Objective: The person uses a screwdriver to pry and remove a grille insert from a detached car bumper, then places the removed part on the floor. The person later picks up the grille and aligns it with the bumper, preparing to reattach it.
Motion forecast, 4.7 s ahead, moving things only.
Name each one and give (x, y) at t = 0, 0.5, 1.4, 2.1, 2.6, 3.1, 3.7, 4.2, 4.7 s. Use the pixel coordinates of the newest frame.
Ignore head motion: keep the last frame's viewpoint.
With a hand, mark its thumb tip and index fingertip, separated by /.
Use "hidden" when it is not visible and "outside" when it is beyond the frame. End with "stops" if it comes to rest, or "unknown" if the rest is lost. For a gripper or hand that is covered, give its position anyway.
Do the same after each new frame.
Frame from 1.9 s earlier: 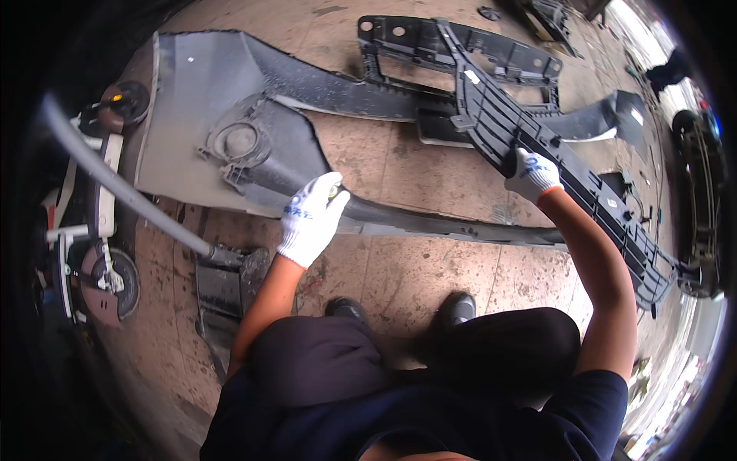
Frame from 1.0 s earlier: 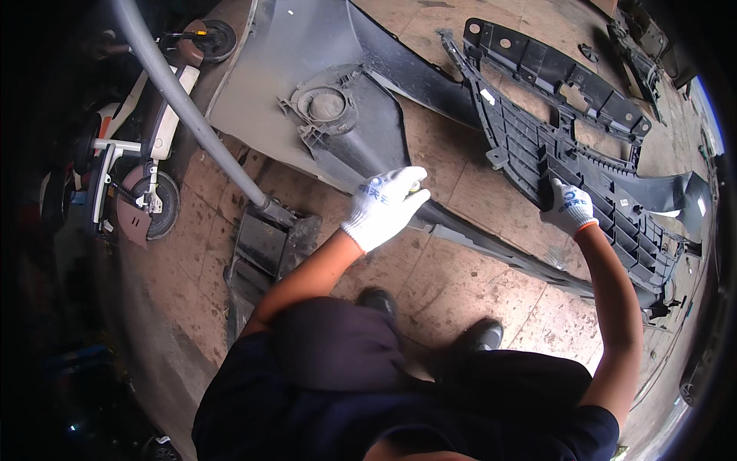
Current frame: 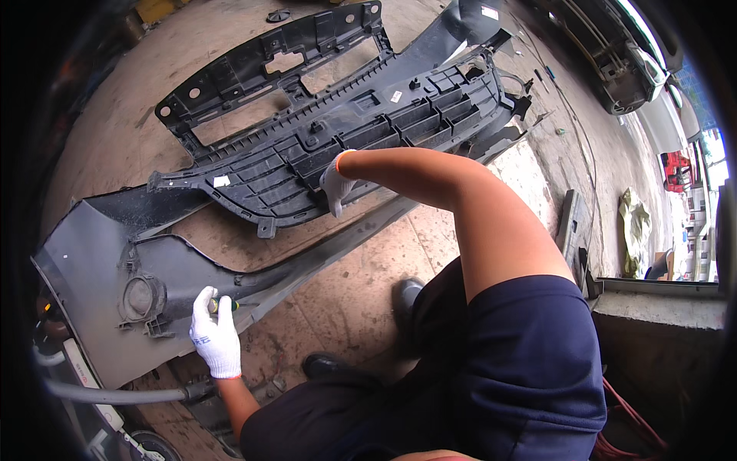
black plastic grille insert: (363, 138) (342, 139) (597, 290) (702, 143) (684, 144) (694, 157) (700, 197) (694, 216) (698, 219)
green and yellow screwdriver: (223, 305) (209, 299) hidden (362, 235) (628, 36) hidden hidden hidden (699, 181)
left hand: (221, 300)/(209, 289) (217, 314)/(200, 305) (78, 363)/(90, 370) (419, 167)/(415, 190) (628, 32)/(624, 45) (646, 68)/(639, 67) (671, 110)/(665, 106) (664, 131)/(664, 126) (701, 199)/(699, 195)
right hand: (341, 219)/(343, 204) (358, 199)/(361, 183) outside (692, 212)/(685, 203) (674, 140)/(670, 143) (681, 142)/(679, 149) (687, 178)/(685, 193) (690, 189)/(686, 200) (699, 202)/(695, 207)

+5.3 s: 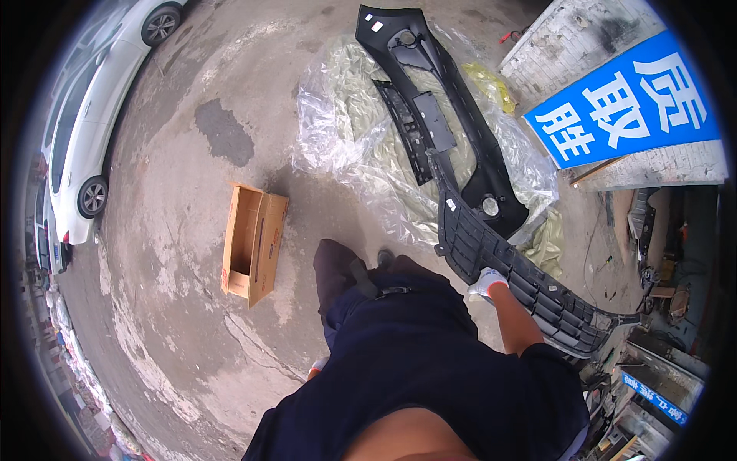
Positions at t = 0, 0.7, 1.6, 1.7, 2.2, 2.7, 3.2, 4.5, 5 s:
black plastic grille insert: (512, 271) (403, 152) (378, 171) (371, 175) (346, 149) (337, 137) (359, 151) (359, 151) hidden
green and yellow screwdriver: (320, 314) (256, 127) (227, 102) (241, 89) (200, 91) (183, 88) (195, 84) (313, 115) hidden
left hand: (325, 347)/(329, 356) (276, 80)/(284, 96) (261, 91)/(253, 95) (274, 83)/(267, 87) (230, 85)/(224, 89) (208, 85)/(203, 86) (223, 80)/(217, 83) (339, 140)/(339, 129) (468, 268)/(467, 259)
right hand: (470, 291)/(482, 279) (346, 151)/(358, 149) (346, 131)/(355, 138) (331, 133)/(342, 142) (314, 113)/(323, 118) (308, 115)/(312, 115) (289, 125)/(293, 134) (305, 304)/(301, 301) (336, 342)/(329, 340)

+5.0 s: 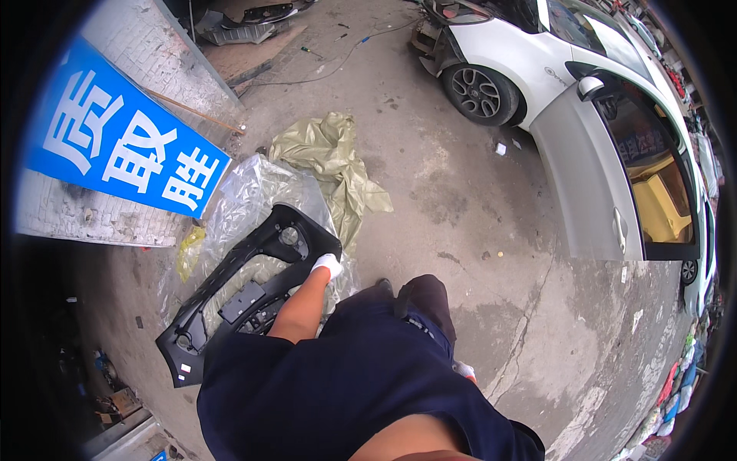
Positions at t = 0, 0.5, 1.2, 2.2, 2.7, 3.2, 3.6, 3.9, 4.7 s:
left hand: (342, 269)/(335, 269) (319, 224)/(317, 228) (317, 97)/(314, 103) (307, 38)/(308, 41) (272, 12)/(271, 18) (277, 7)/(278, 10) (276, 4)/(276, 8) (280, 9)/(283, 12) (229, 38)/(230, 42)
right hand: (455, 357)/(455, 360) (471, 165)/(469, 171) (441, 82)/(444, 86) outside outside outside outside outside outside

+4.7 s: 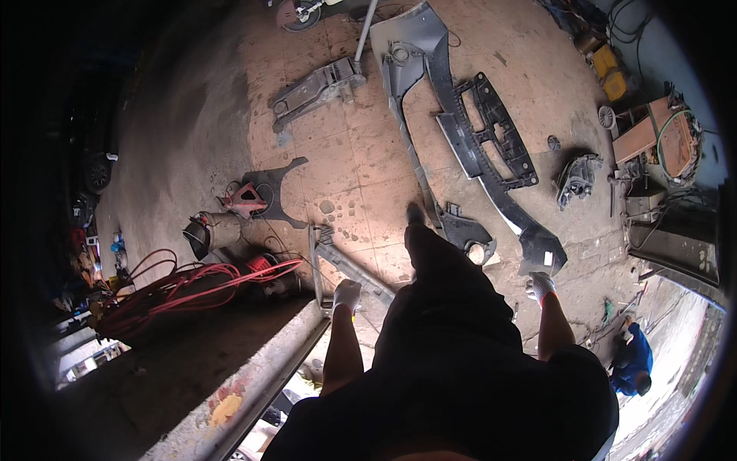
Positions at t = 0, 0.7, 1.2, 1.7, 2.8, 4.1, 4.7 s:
green and yellow screwdriver: hidden hidden hidden hidden (502, 257) outside outside
left hand: (359, 284)/(357, 287) (267, 213)/(264, 218) (266, 98)/(262, 100) (332, 80)/(329, 80) (489, 287)/(491, 279) outside outside
right hand: (528, 273)/(528, 278) (460, 221)/(455, 223) (311, 271)/(306, 268) (372, 210)/(368, 209) (352, 362)/(349, 359) (386, 414)/(388, 407) outside

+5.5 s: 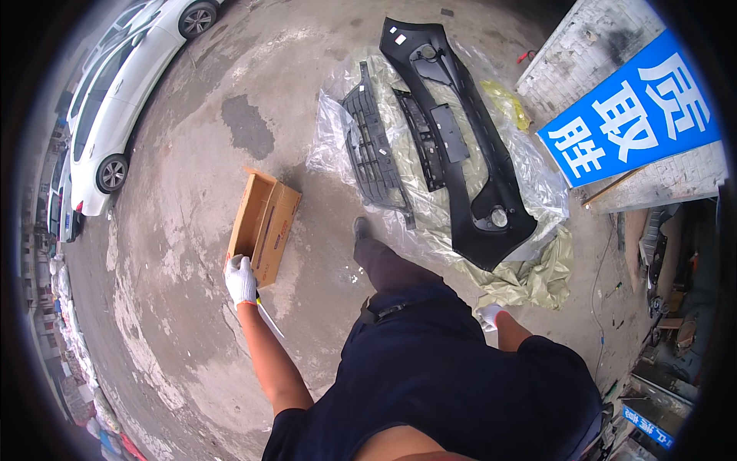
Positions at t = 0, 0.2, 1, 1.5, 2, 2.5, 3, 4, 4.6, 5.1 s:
black plastic grille insert: (375, 150) (375, 150) (375, 150) (375, 150) (375, 150) (364, 144) (365, 125) (473, 79) (532, 115) (458, 101)
green and yellow screwdriver: (260, 305) (258, 291) (221, 177) (229, 114) (292, 119) (297, 135) (296, 122) (305, 41) (363, 43) (390, 79)
left hand: (246, 262)/(247, 260) (265, 255)/(266, 257) (238, 172)/(233, 175) (278, 129)/(269, 128) (314, 142)/(311, 144) (313, 153)/(312, 155) (315, 143)/(313, 143) (333, 66)/(335, 66) (404, 78)/(400, 80) (416, 70)/(409, 79)
right hand: (476, 310)/(477, 316) (429, 243)/(426, 248) (391, 254)/(392, 258) (366, 208)/(362, 211) (349, 179)/(350, 186) (383, 155)/(392, 156) (368, 138)/(373, 145) (475, 109)/(475, 125) (522, 115)/(519, 118) (462, 121)/(462, 121)

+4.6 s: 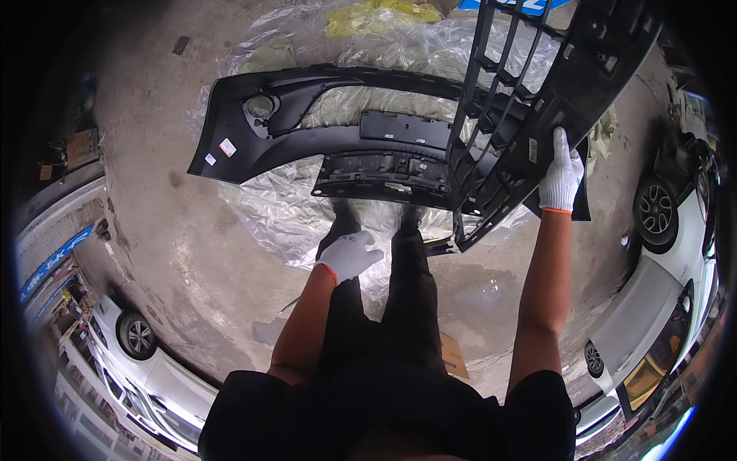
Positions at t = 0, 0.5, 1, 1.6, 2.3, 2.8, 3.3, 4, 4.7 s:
black plastic grille insert: (536, 81) (403, 131) (383, 140) (404, 117) (410, 119) (412, 120) (406, 119) (411, 124) (404, 129)
green and yellow screwdriver: (295, 300) (331, 224) (324, 183) (320, 171) (344, 129) (356, 127) (357, 125) hidden hidden
black bumper with upper grille panel: (401, 134) (401, 134) (401, 134) (401, 134) (405, 144) (407, 144) (404, 148) stops
left hand: (378, 251)/(365, 242) (316, 170)/(327, 181) (307, 152)/(314, 148) (333, 132)/(335, 143) (375, 141)/(384, 127) (392, 132)/(398, 119) (392, 131)/(399, 117) (382, 133)/(398, 121) (292, 169)/(293, 166)
right hand: (558, 132)/(550, 133) (445, 152)/(439, 146) (404, 161)/(396, 161) (409, 171)/(416, 169) (400, 190)/(409, 185) (403, 179)/(417, 169) (396, 216)/(396, 197) (398, 209)/(389, 194) (397, 208)/(390, 194)

